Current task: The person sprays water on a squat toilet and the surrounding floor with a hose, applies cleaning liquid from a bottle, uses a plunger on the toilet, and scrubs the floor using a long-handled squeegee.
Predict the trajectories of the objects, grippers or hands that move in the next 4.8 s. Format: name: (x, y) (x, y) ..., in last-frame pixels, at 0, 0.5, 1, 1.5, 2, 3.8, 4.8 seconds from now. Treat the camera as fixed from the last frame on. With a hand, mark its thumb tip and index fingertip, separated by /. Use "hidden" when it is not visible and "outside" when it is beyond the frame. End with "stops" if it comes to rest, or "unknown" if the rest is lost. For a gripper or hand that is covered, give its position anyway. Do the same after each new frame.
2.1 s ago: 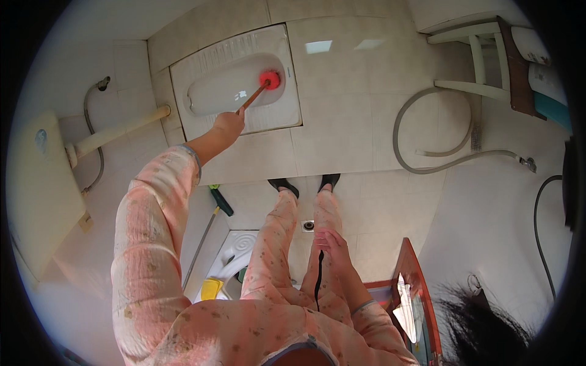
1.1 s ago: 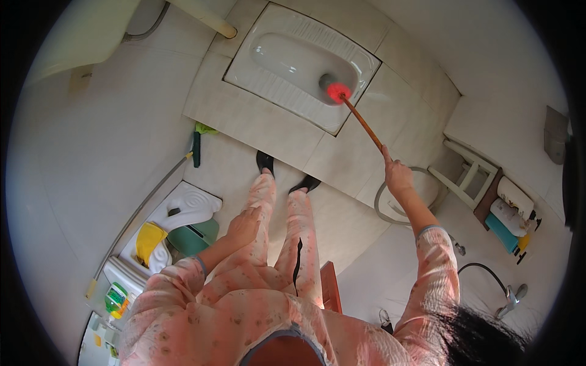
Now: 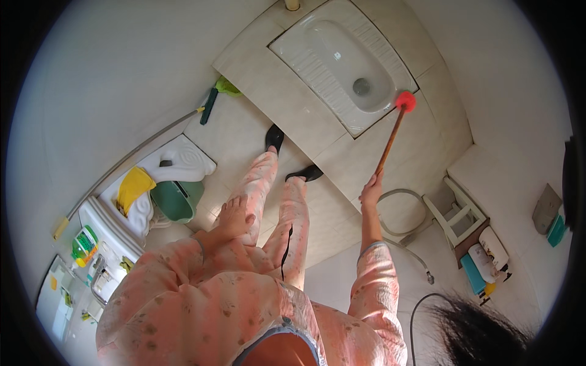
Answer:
red toilet brush with wooden handle: (394, 134) (364, 142) (355, 134) (364, 96) (374, 93) (341, 116) (368, 87)
right hand: (366, 179)/(374, 172) (340, 188)/(352, 181) (352, 168)/(347, 163) (373, 107)/(371, 106) (392, 113)/(389, 113) (332, 153)/(342, 139) (371, 145)/(379, 129)

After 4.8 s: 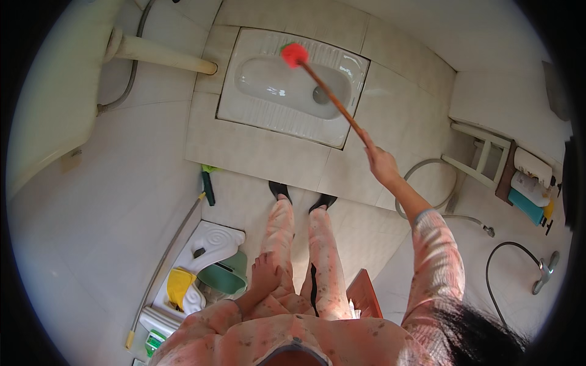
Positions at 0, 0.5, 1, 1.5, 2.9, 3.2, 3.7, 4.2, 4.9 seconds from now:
red toilet brush with wooden handle: (330, 94) (292, 68) (285, 65) (266, 82) (349, 163) (339, 184) (332, 181) (333, 184) (376, 208)
right hand: (365, 150)/(363, 130) (308, 119)/(311, 98) (301, 119)/(309, 99) (293, 134)/(300, 113) (338, 218)/(351, 204) (330, 240)/(341, 226) (354, 230)/(357, 212) (354, 235)/(356, 218) (399, 250)/(399, 234)

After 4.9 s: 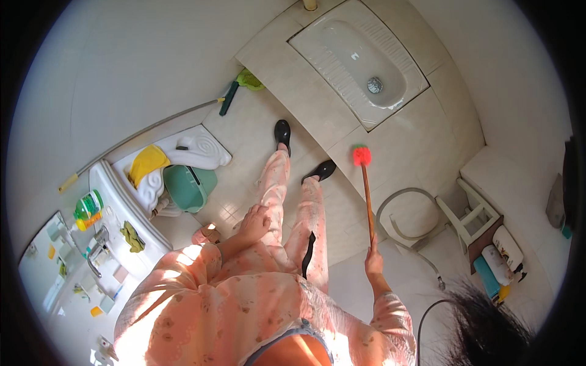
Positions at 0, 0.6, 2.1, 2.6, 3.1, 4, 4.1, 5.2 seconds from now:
red toilet brush with wooden handle: (367, 195) (345, 172) (238, 27) outside stops
long-handled green floor squeegee: (146, 128) (146, 128) (146, 128) (146, 128) (165, 119) (153, 131) (155, 132) (253, 202)
teal pump bottle: (486, 276) (486, 276) (486, 276) (486, 276) (486, 276) (486, 276) (486, 276) (451, 244)
left hand: (267, 219)/(266, 209) (262, 226)/(260, 215) (204, 168)/(200, 159) (144, 154)/(136, 140) (128, 139)/(128, 137) (65, 234)/(51, 219) (69, 235)/(55, 220) (270, 258)/(276, 259)
right hand: (366, 244)/(375, 229) (356, 226)/(361, 207) (232, 11)/(228, 18) (287, 11)/(284, 19) (352, 244)/(347, 239) (463, 277)/(462, 280) (468, 280)/(467, 283) (445, 257)/(466, 254)

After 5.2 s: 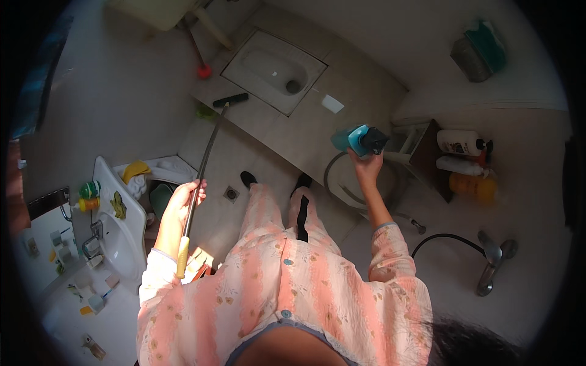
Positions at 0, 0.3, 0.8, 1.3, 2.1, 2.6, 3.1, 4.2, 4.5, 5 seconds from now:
long-handled green floor squeegee: (201, 172) (234, 170) (222, 168) (273, 152) (273, 152) (273, 152) (273, 152) (273, 152) (273, 152) (272, 160)
teal pump bottle: (355, 140) (325, 138) (338, 147) (330, 127) (362, 104) (374, 110) (347, 124) (295, 118) (329, 136) (435, 171)
left hand: (198, 179)/(204, 183) (241, 183)/(241, 184) (241, 186)/(225, 175) (319, 146)/(323, 109) (361, 117)/(355, 100) (372, 121)/(366, 105) (344, 141)/(337, 124) (299, 131)/(286, 119) (302, 154)/(284, 138) (278, 154)/(279, 158)
right hand: (352, 150)/(372, 137) (323, 148)/(336, 128) (333, 156)/(349, 139) (335, 138)/(341, 113) (396, 87)/(377, 98) (399, 93)/(387, 103) (364, 106)/(355, 112) (286, 117)/(293, 108) (322, 138)/(336, 131) (437, 173)/(456, 180)

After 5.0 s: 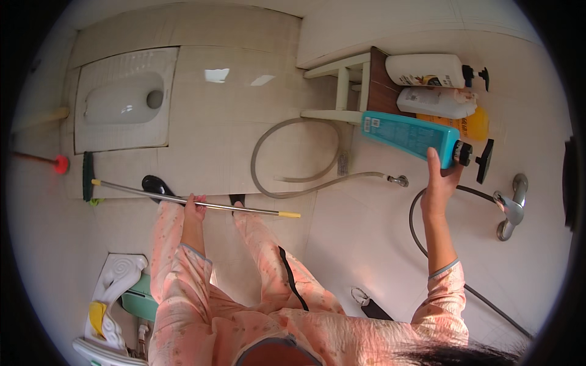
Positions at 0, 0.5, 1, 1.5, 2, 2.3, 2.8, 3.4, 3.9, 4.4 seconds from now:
long-handled green floor squeegee: (190, 202) (191, 239) (202, 251) (213, 234) (228, 232) (214, 235) (174, 222) (170, 223) (184, 238) (190, 246)
teal pump bottle: (419, 138) (428, 105) (430, 112) stops
left hand: (191, 193)/(196, 196) (164, 221)/(172, 226) (188, 238)/(193, 246) (190, 220)/(188, 218) (217, 209)/(218, 208) (208, 216)/(212, 221) (168, 195)/(172, 203) (158, 196)/(165, 204) (178, 213)/(187, 224) (184, 221)/(194, 235)
right hand: (431, 151)/(453, 143) (446, 101)/(457, 103) (436, 108)/(457, 103) (346, 278)/(345, 229) (294, 284)/(279, 266) (273, 290)/(261, 273) (214, 273)/(204, 259) (202, 264)/(194, 249) (232, 289)/(221, 273) (242, 292)/(230, 279)

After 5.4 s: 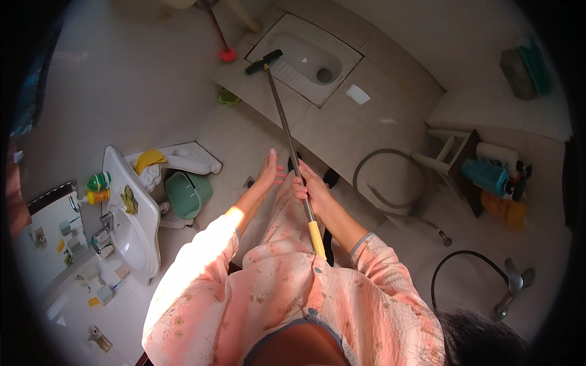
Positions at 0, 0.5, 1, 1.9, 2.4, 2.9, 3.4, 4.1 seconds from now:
long-handled green floor squeegee: (292, 154) (241, 181) (230, 167) (230, 167) (237, 161) (232, 162) (237, 159) (252, 203)
left hand: (272, 151)/(277, 159) (232, 252)/(233, 249) (224, 243)/(225, 238) (227, 249)/(231, 251) (232, 251)/(233, 256) (230, 244)/(233, 245) (228, 245)/(230, 246) (222, 264)/(224, 261)
right hand: (301, 169)/(298, 161) (235, 175)/(240, 176) (232, 162)/(238, 159) (230, 166)/(237, 163) (237, 158)/(244, 155) (233, 162)/(240, 161) (238, 158)/(244, 157) (243, 222)/(250, 220)

